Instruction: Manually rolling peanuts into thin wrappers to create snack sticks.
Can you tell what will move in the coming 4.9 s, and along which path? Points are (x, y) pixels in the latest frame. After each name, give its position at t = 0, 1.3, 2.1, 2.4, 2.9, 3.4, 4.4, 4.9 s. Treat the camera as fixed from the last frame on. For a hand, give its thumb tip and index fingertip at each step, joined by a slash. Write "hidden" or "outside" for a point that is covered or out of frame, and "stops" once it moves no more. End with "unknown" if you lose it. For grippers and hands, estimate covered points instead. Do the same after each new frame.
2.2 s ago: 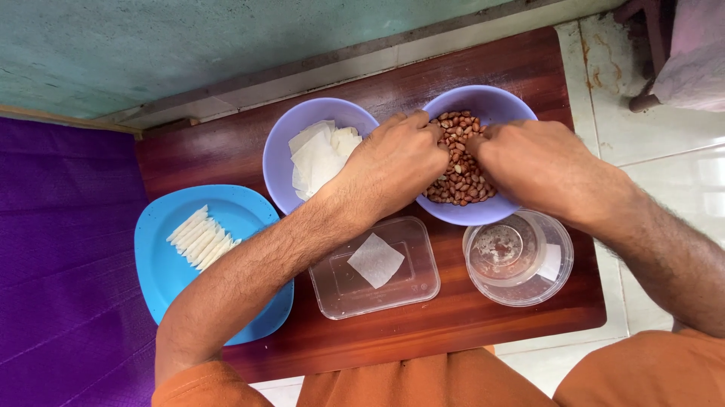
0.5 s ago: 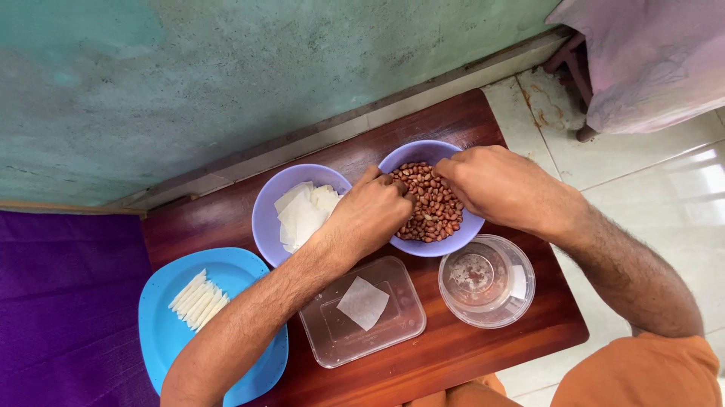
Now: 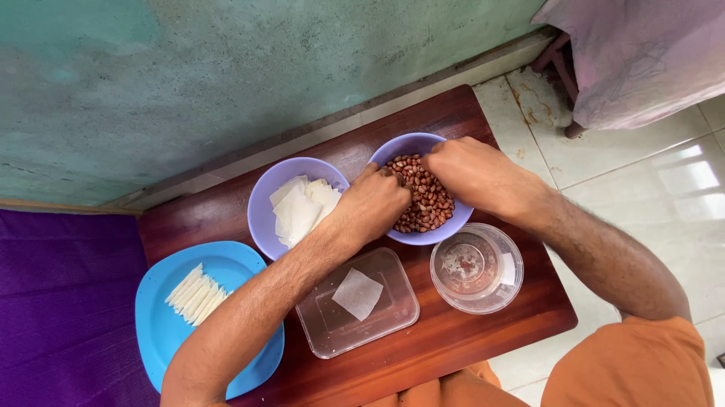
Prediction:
small pinch of peanuts: hidden hidden hidden hidden hidden hidden (361, 277) (350, 346)
left hand: (395, 198)/(398, 201) (395, 193)/(395, 197) (397, 189)/(398, 193) (396, 181)/(397, 185) (398, 186)/(393, 186) (394, 190)/(395, 188) (361, 273)/(354, 274) (350, 345)/(348, 346)
right hand: (443, 170)/(431, 174) (447, 208)/(443, 204) (437, 205)/(432, 203) (413, 218)/(415, 208) (426, 219)/(424, 212) (426, 205)/(422, 201) (367, 282)/(359, 274) (359, 343)/(350, 345)

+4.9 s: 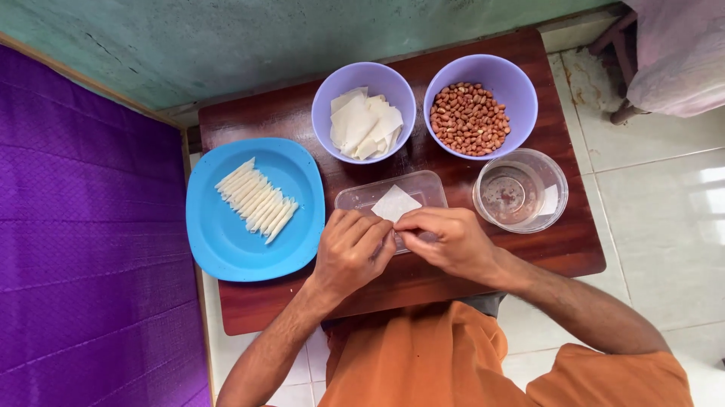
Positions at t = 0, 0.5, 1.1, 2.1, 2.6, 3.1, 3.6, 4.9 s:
left hand: (395, 227)/(393, 226) (388, 208)/(383, 216) (454, 127)/(455, 125) (392, 222)/(391, 217) (385, 219)/(387, 214) stops
right hand: (401, 231)/(394, 229) (400, 203)/(392, 198) (412, 198)/(409, 196) (403, 213)/(398, 209) (396, 218)/(397, 217) stops

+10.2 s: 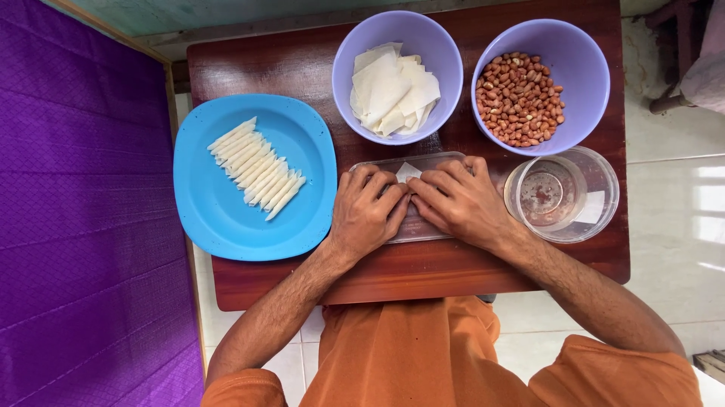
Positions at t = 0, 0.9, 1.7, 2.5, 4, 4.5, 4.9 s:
thin white square wrapper: (407, 175) (405, 175) (405, 178) (406, 179) (410, 186) (470, 177) (498, 162)
left hand: (407, 193)/(404, 191) (404, 187)/(404, 185) (404, 188)/(402, 188) (406, 189)/(404, 186) (414, 190)/(409, 177) (474, 196)/(477, 169) (516, 181)/(526, 150)
right hand: (416, 194)/(413, 184) (417, 188)/(411, 184) (411, 189)/(408, 183) (415, 188)/(410, 184) (418, 192)/(418, 183) (494, 189)/(501, 176) (523, 179)/(531, 155)

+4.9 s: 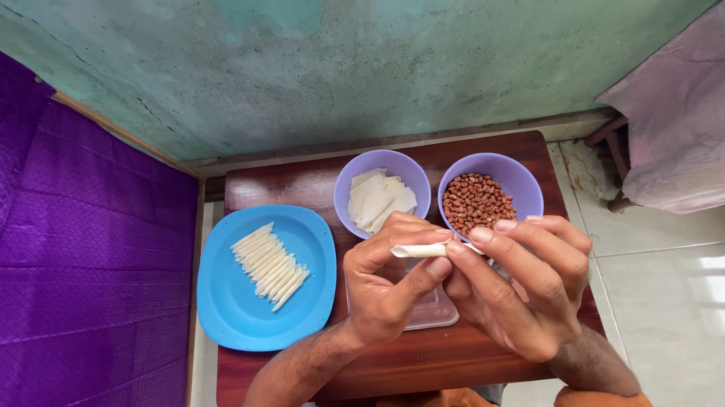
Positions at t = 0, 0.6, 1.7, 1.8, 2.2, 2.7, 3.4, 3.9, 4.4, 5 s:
thin white square wrapper: (433, 250) (485, 242) (509, 261) (507, 259) (497, 254) (435, 241) (357, 259) (375, 240) (389, 240) (382, 244)
left hand: (445, 262)/(448, 243) (486, 250)/(488, 241) (518, 268)/(512, 265) (517, 266)/(510, 263) (499, 259)/(502, 256) (438, 248)/(440, 241) (369, 270)/(367, 259) (388, 254)/(390, 239) (404, 255)/(408, 242) (401, 255)/(391, 220)
right hand: (449, 261)/(451, 246) (506, 268)/(520, 228) (486, 311)/(512, 289) (483, 310)/(508, 290) (476, 320)/(505, 292) (474, 297)/(500, 249) (376, 315)/(389, 261) (386, 277)/(395, 240) (401, 257)/(409, 236) (405, 260)/(406, 239)

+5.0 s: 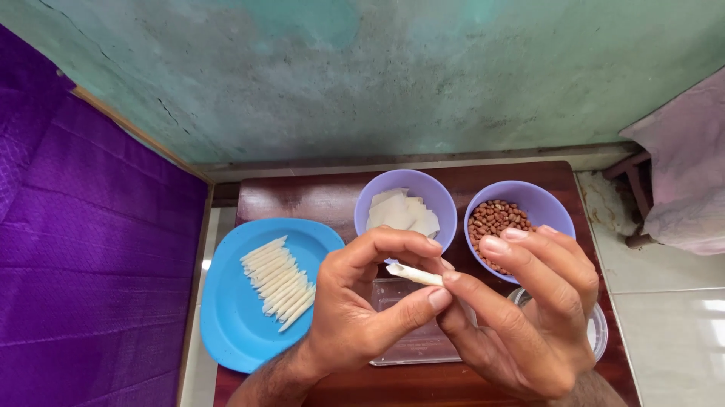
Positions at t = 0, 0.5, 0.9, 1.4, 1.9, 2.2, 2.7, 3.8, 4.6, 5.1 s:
right hand: (449, 298)/(450, 274) (447, 296)/(449, 277) (444, 292)/(447, 278) (444, 284)/(445, 277) (447, 281)/(445, 273) (446, 280)/(448, 266) (451, 294)/(441, 282) (454, 298)/(447, 278) (457, 287)/(448, 279) (454, 291)/(446, 278)

